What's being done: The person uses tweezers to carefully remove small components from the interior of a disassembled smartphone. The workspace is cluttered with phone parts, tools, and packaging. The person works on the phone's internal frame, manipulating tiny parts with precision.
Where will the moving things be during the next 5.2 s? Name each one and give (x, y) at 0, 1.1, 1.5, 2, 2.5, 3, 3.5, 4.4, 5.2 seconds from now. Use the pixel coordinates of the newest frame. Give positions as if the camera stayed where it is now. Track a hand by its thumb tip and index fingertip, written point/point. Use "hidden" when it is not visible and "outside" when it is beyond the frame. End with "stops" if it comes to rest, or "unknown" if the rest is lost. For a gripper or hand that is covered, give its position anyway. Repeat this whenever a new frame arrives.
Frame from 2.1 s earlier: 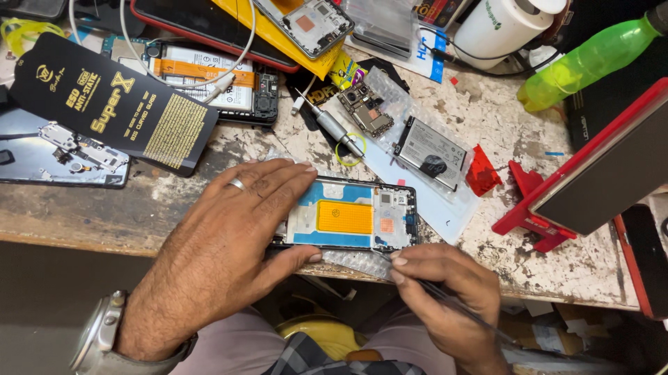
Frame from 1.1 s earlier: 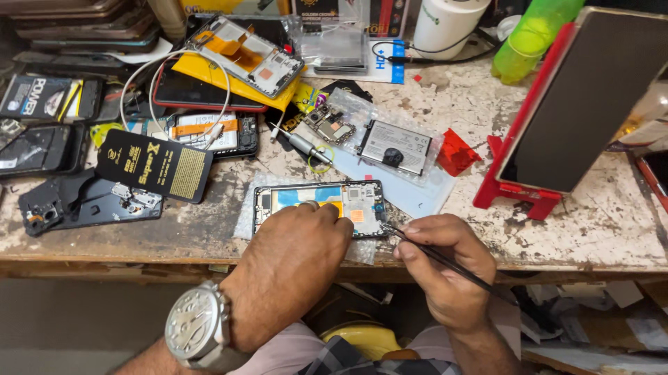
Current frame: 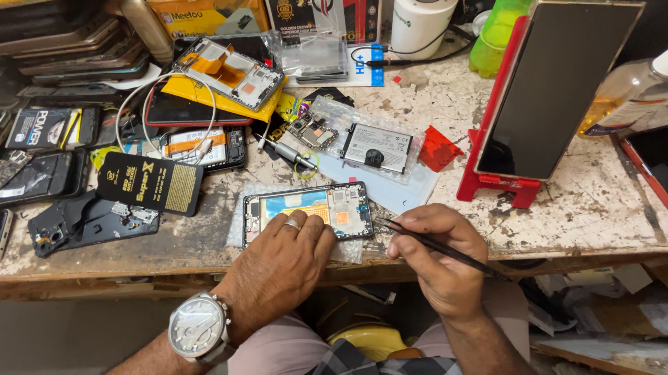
black metal tweezers: (444, 248) (441, 243) (432, 246) (388, 270) (339, 268) (331, 265) (322, 266) (316, 265) (313, 264)
left hand: (317, 255)/(316, 240) (299, 254)/(291, 244) (290, 347)/(287, 348) (277, 313)/(256, 287) (260, 251)/(237, 187) (260, 250)/(237, 189) (262, 253)/(243, 194) stops
right hand: (404, 240)/(410, 227) (411, 239)/(418, 223) (400, 241)/(406, 224) (353, 263)/(350, 247) (312, 260)/(307, 251) (306, 258)/(304, 249) (303, 259)/(302, 249) (304, 261)/(299, 248) (303, 261)/(294, 249)

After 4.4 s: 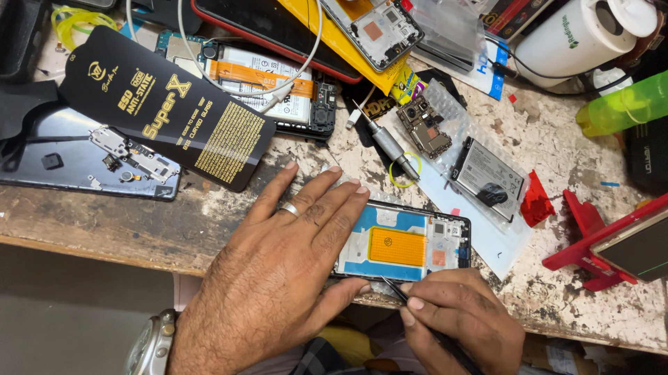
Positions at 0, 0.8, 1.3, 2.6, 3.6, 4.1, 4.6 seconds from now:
right hand: (402, 309)/(418, 302) (403, 310)/(419, 306) (400, 308)/(414, 303) (394, 308)/(410, 303) (390, 317)/(409, 307) (396, 310)/(411, 303) (393, 312)/(408, 305)

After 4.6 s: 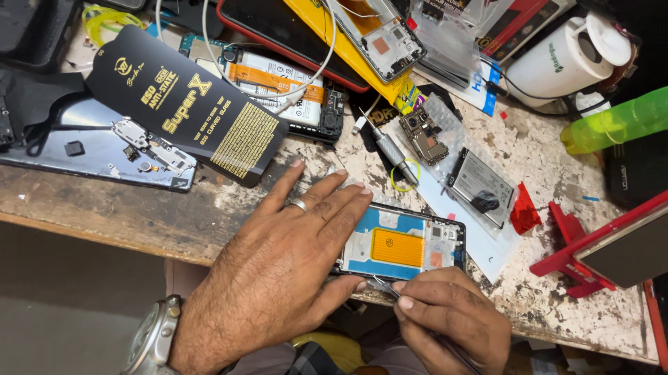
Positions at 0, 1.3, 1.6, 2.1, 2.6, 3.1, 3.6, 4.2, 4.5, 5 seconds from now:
black metal tweezers: (431, 325) (428, 328) (429, 328) (431, 330) (433, 330) (431, 329) (425, 327) (425, 331) (492, 340) (503, 357)
left hand: (355, 282)/(357, 196) (353, 282)/(356, 195) (355, 282)/(358, 194) (353, 284)/(353, 196) (354, 282)/(355, 194) (356, 282)/(357, 195) (352, 285)/(358, 196) (357, 285)/(360, 196) (365, 290)/(380, 203) (396, 287)/(395, 278)
right hand: (391, 308)/(407, 300) (390, 309)/(403, 298) (390, 309)/(405, 299) (392, 307)/(407, 301) (393, 309)/(406, 300) (393, 306)/(408, 298) (388, 309)/(404, 299) (389, 313)/(404, 303) (452, 312)/(474, 310) (465, 320)/(496, 324)

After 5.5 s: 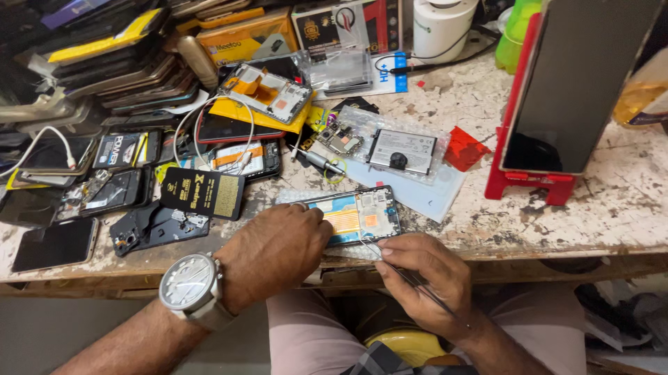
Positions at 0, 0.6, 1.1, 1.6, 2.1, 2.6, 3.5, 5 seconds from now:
black metal tweezers: (420, 284) (426, 279) (425, 276) (423, 275) (419, 272) (413, 273) (437, 279) (450, 257)
left hand: (314, 241)/(311, 240) (311, 251)/(309, 242) (312, 247)/(308, 242) (305, 259)/(300, 247) (293, 337)/(283, 331) (275, 278)/(280, 260) (301, 262)/(297, 260) (301, 262)/(286, 199)
right hand: (381, 267)/(389, 256) (385, 262)/(392, 250) (386, 262)/(394, 247) (386, 261)/(394, 248) (386, 263)/(390, 251) (387, 264)/(391, 252) (401, 274)/(408, 261) (427, 247)/(423, 233)

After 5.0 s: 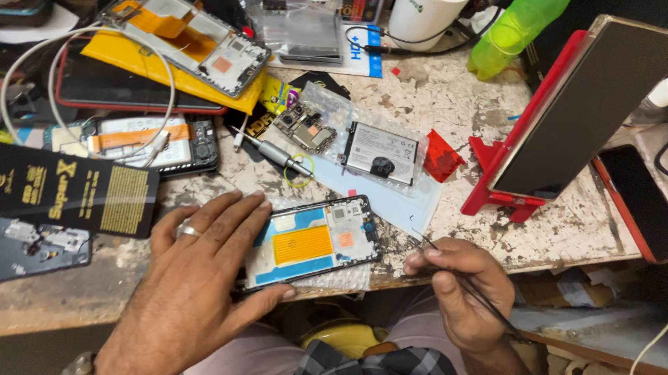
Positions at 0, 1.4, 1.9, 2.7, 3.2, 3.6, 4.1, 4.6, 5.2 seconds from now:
black metal tweezers: (472, 288) (439, 289) (424, 269) (431, 244) (431, 243) (418, 243) (430, 273) (414, 298) (388, 295)
left hand: (284, 294)/(260, 207) (290, 291)/(266, 207) (283, 267)/(271, 221) (252, 261)/(271, 231) (257, 255)/(268, 224) (287, 277)/(256, 202) (279, 293)/(243, 201) (271, 290)/(245, 209) (272, 287)/(251, 215)
right hand: (442, 273)/(437, 257) (401, 265)/(413, 257) (397, 250)/(413, 248) (401, 224)/(418, 225) (390, 229)/(405, 227) (379, 231)/(393, 224) (389, 259)/(392, 246) (377, 289)/(383, 279) (352, 295)/(361, 293)

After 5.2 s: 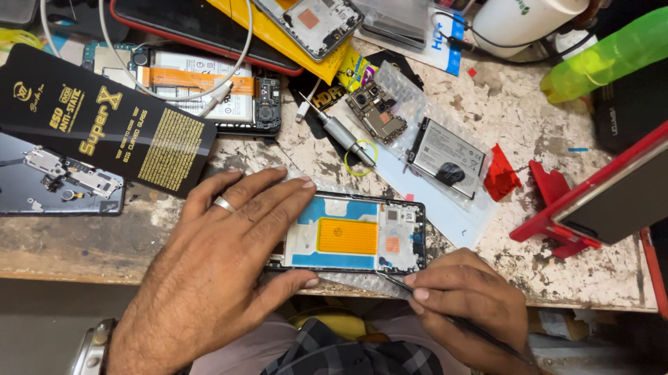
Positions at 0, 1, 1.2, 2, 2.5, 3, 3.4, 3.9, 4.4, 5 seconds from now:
black metal tweezers: (455, 319) (423, 310) (415, 319) (405, 315) (402, 318) (394, 318) (391, 316) (392, 322) (448, 325) (483, 330)
left hand: (311, 279)/(304, 192) (307, 279)/(302, 183) (305, 283)/(303, 187) (301, 285)/(299, 193) (299, 286)/(299, 194) (297, 284)/(295, 193) (294, 283)/(295, 189) (298, 284)/(297, 187) (293, 286)/(301, 197) (333, 290)/(321, 282)
right hand: (404, 306)/(426, 311) (384, 306)/(398, 300) (369, 301)/(388, 302) (371, 303)/(374, 294) (363, 295)/(377, 292) (353, 299)/(365, 293) (353, 302)/(362, 293) (351, 302)/(358, 295) (408, 305)/(428, 304) (440, 313)/(461, 312)

